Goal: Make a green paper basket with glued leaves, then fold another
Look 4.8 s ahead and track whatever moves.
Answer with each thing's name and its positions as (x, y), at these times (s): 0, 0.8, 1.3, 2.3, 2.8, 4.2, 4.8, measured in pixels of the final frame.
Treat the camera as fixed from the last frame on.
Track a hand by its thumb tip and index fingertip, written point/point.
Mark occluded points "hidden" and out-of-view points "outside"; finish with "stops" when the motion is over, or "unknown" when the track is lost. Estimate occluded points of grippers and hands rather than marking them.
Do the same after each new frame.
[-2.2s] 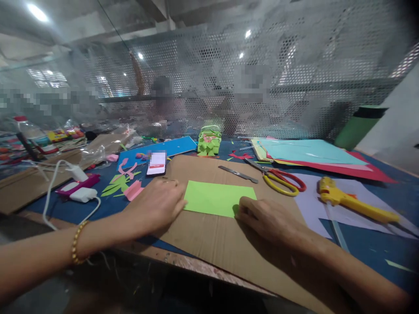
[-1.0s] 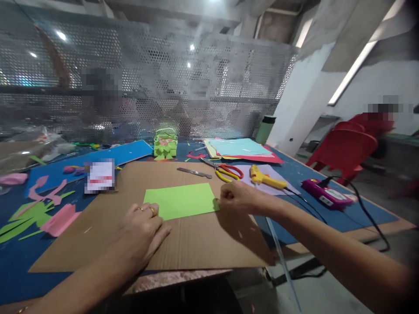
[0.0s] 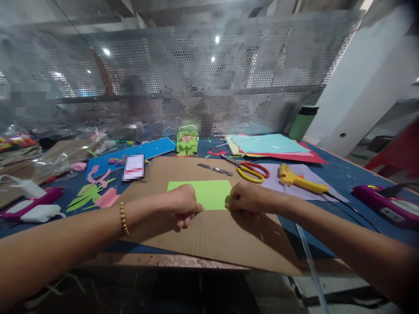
left hand: (203, 213)/(192, 218) (164, 202)/(156, 210) (209, 240)/(210, 208) (184, 200)/(189, 178) (181, 183)/(182, 186) (171, 208)/(174, 194) (167, 209)/(169, 188)
right hand: (227, 208)/(240, 213) (227, 207)/(241, 214) (242, 207)/(255, 214) (215, 187)/(216, 183) (224, 181)/(218, 183) (232, 211)/(231, 201) (232, 207)/(230, 194)

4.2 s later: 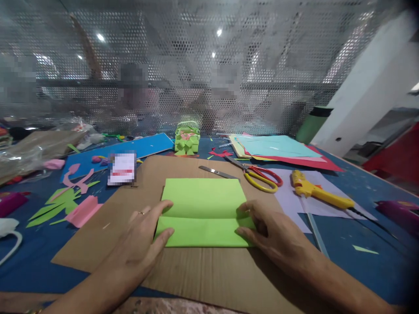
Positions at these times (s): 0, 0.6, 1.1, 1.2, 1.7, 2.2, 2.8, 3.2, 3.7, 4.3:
left hand: (166, 224)/(170, 205) (160, 225)/(164, 198) (160, 230)/(172, 228) (159, 232)/(171, 232) (169, 233)/(174, 229) (168, 232)/(169, 234) (186, 254)/(195, 227) (187, 253)/(194, 228) (191, 250)/(198, 231) (203, 270)/(203, 237)
right hand: (241, 228)/(239, 215) (241, 223)/(237, 206) (240, 223)/(236, 203) (240, 223)/(236, 203) (242, 222)/(236, 201) (242, 222)/(236, 201) (244, 224)/(237, 200) (250, 223)/(242, 201) (249, 222)/(242, 204) (248, 222)/(242, 207)

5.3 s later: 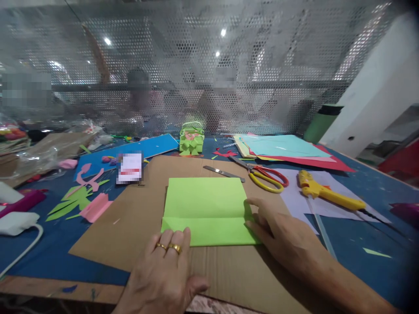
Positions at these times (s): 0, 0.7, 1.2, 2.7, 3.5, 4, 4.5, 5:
left hand: (202, 272)/(190, 231) (183, 245)/(178, 244) (193, 256)/(196, 228) (203, 266)/(208, 234) (202, 255)/(202, 245) (224, 242)/(204, 245) (217, 247)/(201, 249) (198, 244)/(183, 250)
right hand: (252, 221)/(247, 209) (253, 219)/(248, 208) (252, 221)/(246, 207) outside/(247, 248) (248, 293)/(240, 265) (249, 289)/(245, 272) (249, 284)/(240, 265) (247, 283)/(237, 258)

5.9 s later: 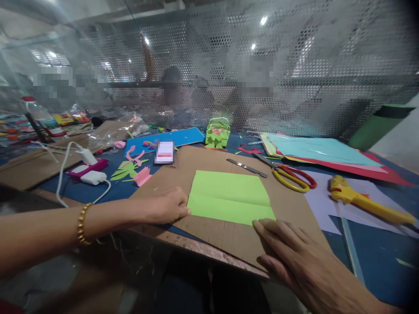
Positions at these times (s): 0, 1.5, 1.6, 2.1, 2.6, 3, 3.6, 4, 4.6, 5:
light green paper sheet: (230, 197) (228, 195) (228, 195) (229, 196) (231, 197) (229, 197) (227, 198) (227, 199) (236, 217) (239, 200)
left hand: (186, 211)/(173, 213) (226, 249)/(233, 222) (227, 248)/(233, 222) (225, 246)/(233, 221) (223, 245)/(232, 222) (223, 248)/(229, 218) (193, 227)/(192, 205) (242, 272)/(244, 224) (219, 239)/(217, 231) (271, 276)/(260, 218)
right hand: (260, 254)/(252, 233) (244, 240)/(244, 241) (249, 241)/(246, 243) (275, 245)/(270, 250) (302, 253)/(294, 256) (255, 277)/(242, 232) (256, 269)/(243, 232) (293, 215)/(296, 226) (259, 198)/(255, 188) (267, 206)/(266, 181)

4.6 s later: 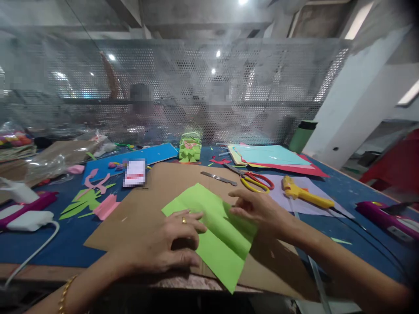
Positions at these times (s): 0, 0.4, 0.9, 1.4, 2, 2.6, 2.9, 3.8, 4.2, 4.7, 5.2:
light green paper sheet: (213, 231) (213, 213) (217, 224) (209, 226) (207, 226) (212, 235) (212, 224) stops
left hand: (198, 261)/(195, 253) (248, 286)/(231, 229) (241, 288)/(227, 249) (193, 255)/(206, 250) (184, 243)/(193, 242) (163, 269)/(189, 240) (176, 240)/(188, 237) (177, 222)/(182, 203) (177, 223)/(184, 205) (170, 221)/(179, 203) (168, 225)/(179, 201)
right hand: (231, 207)/(227, 197) (237, 214)/(234, 189) (257, 219)/(242, 201) (237, 205)/(221, 201) (237, 260)/(226, 226) (264, 284)/(236, 246) (261, 255)/(246, 251) (246, 224)/(249, 218) (245, 222)/(247, 217) (243, 222)/(246, 217) (242, 221)/(246, 217)

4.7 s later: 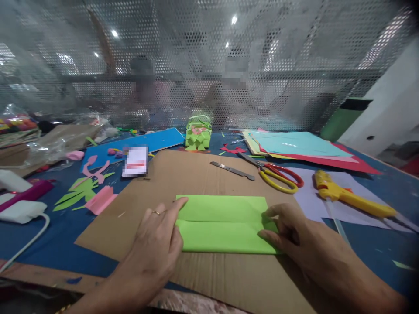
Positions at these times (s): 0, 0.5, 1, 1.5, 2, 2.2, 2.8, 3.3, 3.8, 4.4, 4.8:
left hand: (173, 223)/(185, 200) (170, 227)/(184, 198) (171, 232)/(196, 203) (175, 228)/(205, 221) (173, 228)/(204, 220) (183, 236)/(205, 222) (195, 235)/(221, 229) (199, 237)/(221, 230) (196, 236)/(219, 228) (198, 235)/(221, 229) (197, 242)/(224, 229)
right hand: (264, 228)/(268, 221) (262, 227)/(267, 221) (264, 227)/(268, 221) (269, 227)/(267, 221) (272, 227)/(266, 221) (271, 226)/(265, 220) (271, 225)/(265, 220) (229, 311)/(225, 267) (270, 297)/(269, 284) (275, 278)/(253, 243) (251, 306)/(234, 230)

